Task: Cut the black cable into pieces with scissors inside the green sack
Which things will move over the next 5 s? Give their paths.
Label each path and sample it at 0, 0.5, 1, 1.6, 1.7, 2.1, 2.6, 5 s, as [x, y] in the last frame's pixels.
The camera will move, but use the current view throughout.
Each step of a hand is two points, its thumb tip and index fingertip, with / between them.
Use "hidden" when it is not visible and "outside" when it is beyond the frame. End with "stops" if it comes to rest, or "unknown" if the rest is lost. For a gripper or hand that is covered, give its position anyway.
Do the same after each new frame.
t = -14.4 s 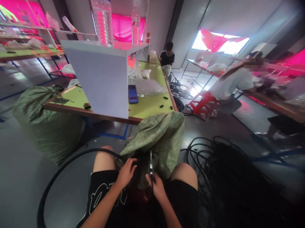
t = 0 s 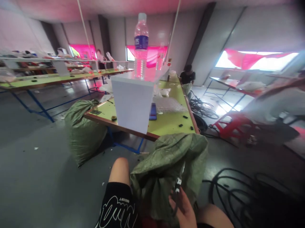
black-handled scissors: [178, 187] [176, 206] [163, 203] [150, 198] [150, 199] [172, 202] [174, 183] [166, 196]
black cable: hidden [119, 155] [139, 196] outside outside [131, 210] [127, 225] outside
right hand: [171, 198]/[174, 186] [178, 221]/[178, 205] [168, 219]/[168, 207] [161, 211]/[160, 200] [162, 211]/[160, 200] [169, 208]/[171, 203] [180, 185]/[164, 177] [163, 200]/[158, 199]

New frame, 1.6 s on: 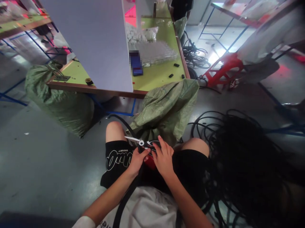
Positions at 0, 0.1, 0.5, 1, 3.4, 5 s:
black-handled scissors: [144, 144] [145, 145] [163, 143] [164, 129] [158, 140] [147, 137]
black cable: [136, 174] [136, 174] [130, 156] [130, 164] [115, 201] hidden
left hand: [151, 149]/[147, 151] [151, 149]/[148, 151] [135, 140]/[138, 140] [109, 170]/[114, 160] [96, 160]/[88, 153] unknown
right hand: [155, 150]/[153, 144] [155, 150]/[153, 144] [161, 147]/[162, 144] [169, 130]/[155, 127] [156, 143]/[152, 143] [140, 142]/[141, 141]

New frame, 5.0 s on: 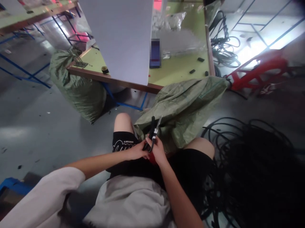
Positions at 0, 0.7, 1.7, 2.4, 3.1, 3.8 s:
black-handled scissors: [155, 134] [166, 136] [169, 137] stops
right hand: [148, 138]/[148, 136] [163, 141]/[163, 141] [164, 139]/[164, 145] [163, 140]/[163, 144] [162, 139]/[162, 141] [166, 138]/[166, 145]

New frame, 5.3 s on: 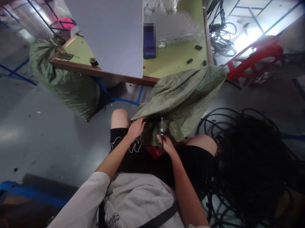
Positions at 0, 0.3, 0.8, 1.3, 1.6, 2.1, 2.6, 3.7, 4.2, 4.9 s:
black cable: [150, 120] [151, 124] [150, 124] [151, 124] [152, 124] [151, 125] [151, 123] [148, 126] [152, 126] [150, 123]
left hand: [145, 123]/[145, 119] [147, 127]/[149, 124] [147, 127]/[149, 124] [147, 128]/[148, 123] [147, 128]/[150, 124] [147, 127]/[149, 123] [147, 126]/[149, 123] [148, 128]/[149, 126] [152, 128]/[152, 127] [147, 127]/[148, 123]

